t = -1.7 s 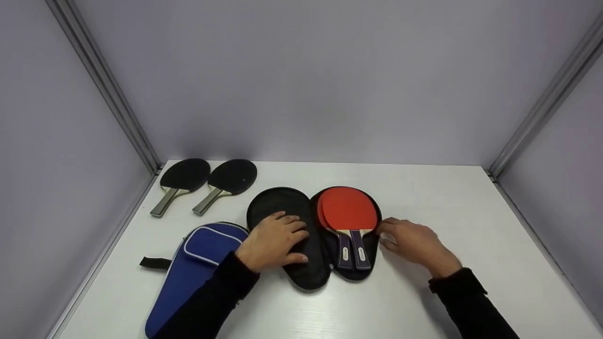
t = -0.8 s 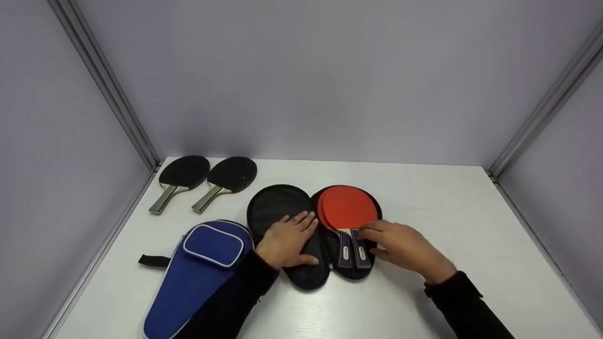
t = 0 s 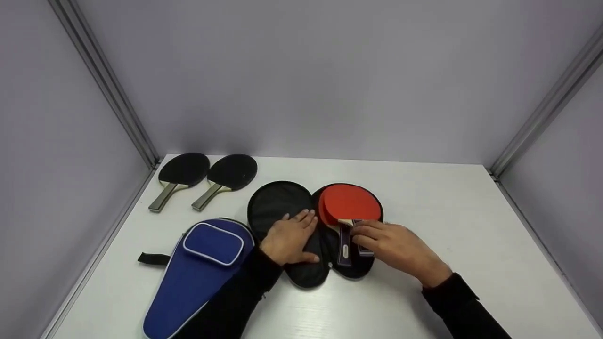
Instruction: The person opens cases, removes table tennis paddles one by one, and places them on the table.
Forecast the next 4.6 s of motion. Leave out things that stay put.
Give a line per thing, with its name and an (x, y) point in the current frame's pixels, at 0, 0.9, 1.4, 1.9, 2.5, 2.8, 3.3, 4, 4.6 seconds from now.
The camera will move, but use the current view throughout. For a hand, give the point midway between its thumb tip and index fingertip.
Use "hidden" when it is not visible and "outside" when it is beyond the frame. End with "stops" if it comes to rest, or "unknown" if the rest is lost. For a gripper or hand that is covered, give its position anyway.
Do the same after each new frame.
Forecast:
red table tennis paddle: (354, 211) (362, 197) (386, 182) (416, 171) (445, 172) (462, 177) (473, 184) (477, 182) (470, 183)
right hand: (359, 241) (377, 211) (403, 198) (433, 189) (459, 189) (474, 192) (488, 195) (486, 199) (480, 207)

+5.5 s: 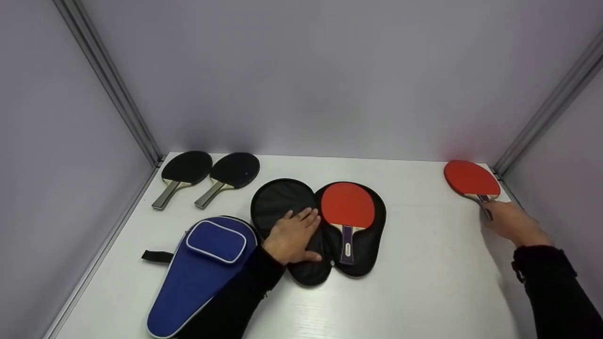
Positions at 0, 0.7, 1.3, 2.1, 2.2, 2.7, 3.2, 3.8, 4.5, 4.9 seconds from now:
right hand: (481, 215) (456, 203) (421, 204) (378, 222) (373, 226) (356, 243) (346, 255) (345, 255) (347, 248) (348, 237)

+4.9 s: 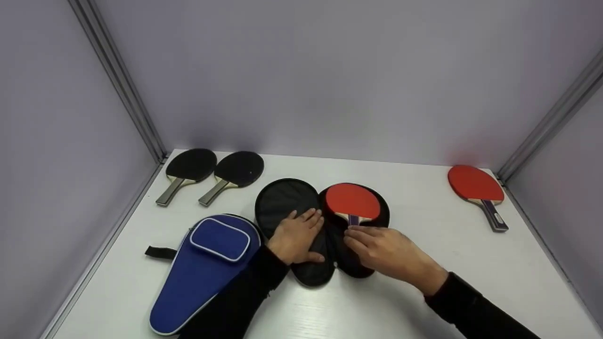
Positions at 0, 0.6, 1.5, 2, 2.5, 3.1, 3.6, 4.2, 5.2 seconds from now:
red table tennis paddle: (353, 206) (359, 199) (383, 186) (400, 179) (414, 177) (424, 179) (425, 178) (427, 184) (430, 188)
right hand: (352, 238) (368, 216) (400, 201) (414, 196) (424, 192) (430, 192) (431, 195) (436, 204) (424, 209)

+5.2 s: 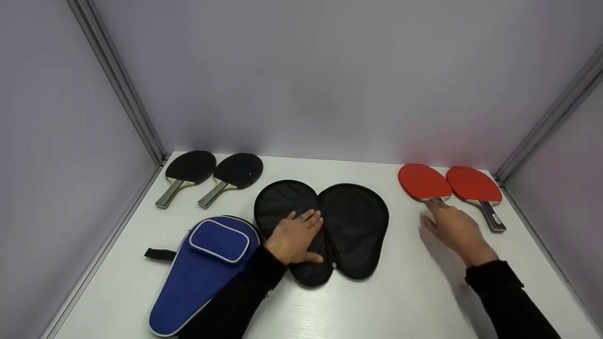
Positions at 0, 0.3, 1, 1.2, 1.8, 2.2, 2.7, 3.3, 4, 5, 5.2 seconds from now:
left hand: (322, 237) (322, 235) (311, 207) (301, 197) (270, 190) (270, 195) (269, 193) (275, 185) (299, 175) (314, 199) (312, 205)
right hand: (423, 210) (401, 210) (374, 229) (373, 235) (376, 241) (376, 242) (377, 243) (376, 244) (368, 247) (362, 250) (361, 251)

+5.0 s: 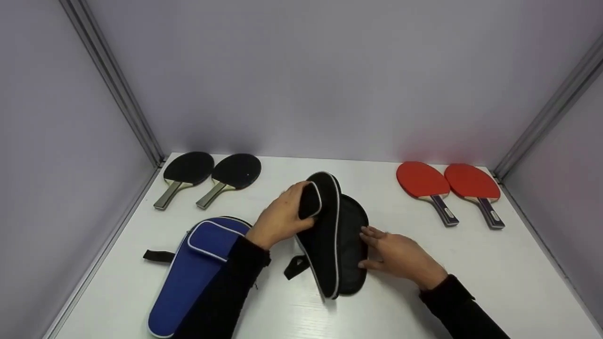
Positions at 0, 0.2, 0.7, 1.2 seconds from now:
right hand: (360, 249) (360, 249) (363, 241) (368, 227)

